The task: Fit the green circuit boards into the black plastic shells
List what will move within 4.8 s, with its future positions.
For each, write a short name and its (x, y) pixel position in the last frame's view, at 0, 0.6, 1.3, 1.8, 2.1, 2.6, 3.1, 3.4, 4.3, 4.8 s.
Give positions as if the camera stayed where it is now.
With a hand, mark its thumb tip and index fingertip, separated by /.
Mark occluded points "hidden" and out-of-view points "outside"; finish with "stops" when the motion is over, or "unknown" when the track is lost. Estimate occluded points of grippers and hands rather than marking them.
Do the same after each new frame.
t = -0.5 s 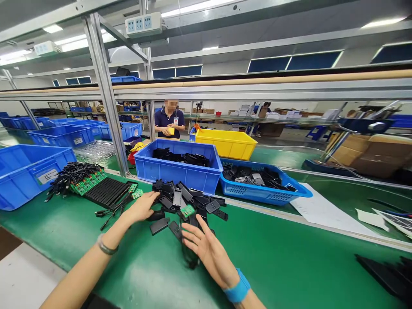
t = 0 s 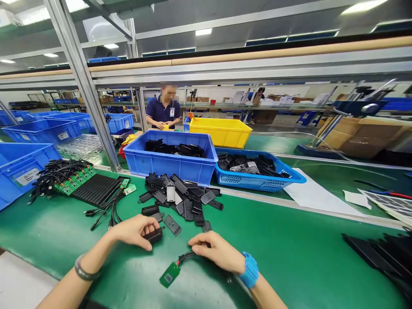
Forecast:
green circuit board with cables: (170, 275) (192, 208) (181, 220) (185, 222) (183, 223) (183, 223) (180, 226) (182, 232) (181, 231) (182, 224)
black plastic shell base: (153, 236) (178, 210) (180, 221) (181, 222) (182, 224) (182, 226) (180, 228) (183, 232) (182, 232) (182, 225)
left hand: (154, 244)/(160, 226) (179, 211)/(181, 202) (182, 226)/(185, 208) (189, 230)/(185, 216) (188, 230)/(187, 214) (187, 227)/(186, 215) (185, 220)/(184, 219) (185, 224)/(184, 219) (185, 223)/(182, 219) (191, 234)/(189, 223)
right hand: (191, 250)/(188, 248) (223, 217)/(213, 212) (209, 232)/(199, 235) (199, 240)/(190, 229) (200, 238)/(188, 231) (201, 237)/(188, 231) (194, 242)/(191, 237) (191, 241)/(195, 264) (185, 244)/(192, 263) (218, 225)/(214, 223)

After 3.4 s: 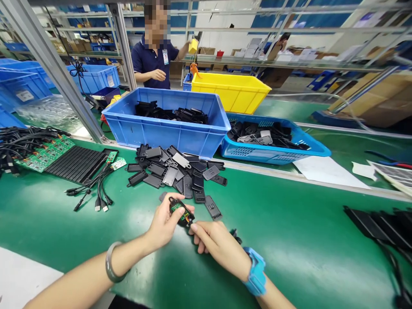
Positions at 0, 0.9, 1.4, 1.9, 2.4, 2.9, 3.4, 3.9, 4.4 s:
green circuit board with cables: (181, 214) (179, 212) (180, 205) (188, 208) (187, 210) hidden hidden hidden hidden
black plastic shell base: (182, 214) (180, 212) (180, 206) (187, 210) (187, 213) (189, 218) hidden hidden hidden
black plastic shell cover: (212, 207) (212, 207) (215, 201) (199, 218) (193, 215) (191, 217) (212, 204) (256, 198) (256, 198)
left hand: (185, 207)/(183, 199) (184, 206)/(180, 199) (192, 217)/(188, 202) (199, 230)/(196, 211) (200, 237)/(198, 212) (193, 229)/(193, 201) (175, 202)/(179, 179) (95, 166)/(97, 162) (138, 181)/(140, 165)
right hand: (191, 223)/(194, 245) (183, 226)/(191, 242) (221, 203)/(216, 200) (199, 212)/(201, 203) (201, 208)/(200, 204) (198, 207)/(195, 213) (212, 208)/(216, 185) (202, 210)/(196, 200) (213, 201)/(196, 190)

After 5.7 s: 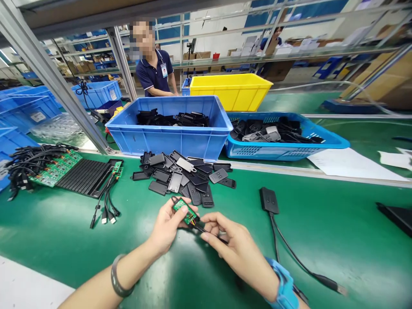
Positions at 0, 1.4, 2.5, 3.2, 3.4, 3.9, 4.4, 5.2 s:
green circuit board with cables: (186, 213) (173, 203) hidden hidden hidden hidden hidden hidden
green circuit board with cables: (117, 172) (117, 172) (117, 172) (117, 172) (117, 172) (117, 172) (108, 174) (204, 201)
black plastic shell base: (185, 213) (173, 205) (198, 224) hidden hidden hidden hidden hidden
black plastic shell cover: (207, 199) (209, 200) (201, 222) (213, 212) (248, 196) (272, 191) (290, 199) (290, 199)
left hand: (188, 205)/(189, 200) (182, 199)/(183, 199) (212, 248)/(210, 217) (214, 262)/(201, 204) (215, 290)/(229, 240) (192, 222)/(197, 199) (106, 178)/(105, 175) (158, 197)/(163, 189)
right hand: (203, 232)/(200, 224) (204, 206)/(201, 198) (207, 212)/(211, 212) (207, 216)/(212, 190) (239, 202)/(245, 185) (275, 199)/(274, 185) (237, 196)/(231, 185) (212, 217)/(194, 205)

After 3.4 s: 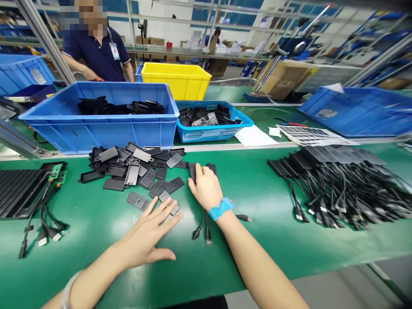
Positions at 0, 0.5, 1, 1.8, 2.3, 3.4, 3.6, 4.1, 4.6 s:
green circuit board with cables: (55, 174) (55, 174) (40, 184) (156, 186) (145, 199) (142, 199) (143, 199) (140, 202) (143, 205)
black plastic shell base: hidden hidden (118, 183) (120, 183) (121, 189) (146, 197) (147, 198) (144, 200) (147, 203)
black plastic shell cover: (194, 173) (213, 165) (221, 167) stops
left hand: (175, 256)/(182, 212) (153, 207)/(155, 186) (38, 190)/(37, 185) (114, 194)/(120, 185) (121, 194)/(117, 187) (147, 201)/(145, 184) (145, 196)/(147, 187) (144, 195)/(142, 191) (146, 196)/(144, 192)
right hand: (191, 178)/(194, 164) (215, 170)/(215, 159) (188, 175)/(184, 166) (164, 197)/(151, 192) (158, 201)/(156, 196) (155, 205)/(159, 202) (153, 207)/(161, 204) (146, 218)/(158, 221) (151, 212)/(152, 226)

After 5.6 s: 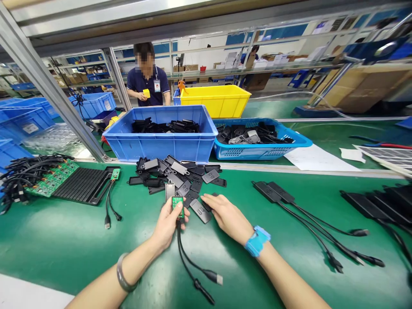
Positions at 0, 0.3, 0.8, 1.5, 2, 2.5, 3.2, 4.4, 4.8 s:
green circuit board with cables: (178, 207) (187, 208) hidden hidden hidden hidden hidden hidden hidden
green circuit board with cables: (115, 174) (115, 174) (115, 174) (115, 174) (115, 174) (119, 173) (207, 190) (183, 210) (181, 210)
black plastic shell base: (178, 209) (187, 210) (193, 219) (193, 221) hidden hidden hidden hidden hidden
black plastic shell base: (170, 191) (170, 191) (170, 191) (170, 191) (170, 191) (170, 191) (170, 192) (182, 210) (181, 210)
black plastic shell cover: (208, 203) (214, 201) (196, 218) (195, 220) (241, 189) (255, 192) stops
left hand: (185, 202)/(185, 199) (199, 224)/(194, 207) (207, 243)/(205, 216) (205, 233)/(196, 202) (176, 203)/(175, 182) (116, 185)/(117, 175) (165, 192)/(173, 185) (185, 204)/(183, 201) (183, 205)/(179, 199)
right hand: (214, 208)/(200, 198) (215, 199)/(212, 197) (200, 210)/(200, 207) (199, 208)/(195, 212) (245, 197)/(242, 183) (218, 200)/(211, 194) (215, 201)/(200, 205) (193, 223)/(195, 222) (189, 221)/(194, 235)

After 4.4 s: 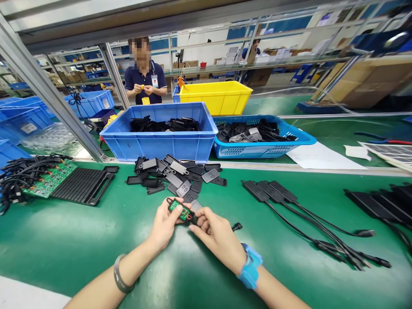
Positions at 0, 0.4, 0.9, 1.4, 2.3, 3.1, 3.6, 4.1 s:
green circuit board with cables: (181, 211) (179, 212) (178, 212) (171, 205) (188, 207) hidden hidden hidden
black plastic shell base: (180, 211) (179, 211) (178, 212) (172, 206) (190, 221) hidden hidden hidden
black plastic shell cover: (197, 208) (197, 208) (197, 208) (198, 208) (192, 222) (194, 216) (239, 191) (238, 189)
left hand: (183, 205)/(182, 201) (181, 205)/(178, 199) (180, 207)/(176, 202) (178, 200)/(179, 199) (204, 247)/(198, 212) (201, 241)/(187, 197) (196, 242)/(197, 204) (198, 245)/(200, 208)
right hand: (192, 224)/(194, 223) (187, 222)/(192, 236) (188, 219)/(196, 232) (194, 213)/(195, 204) (196, 211)/(199, 209) (190, 225)/(193, 198) (245, 199)/(243, 184) (234, 195)/(253, 181)

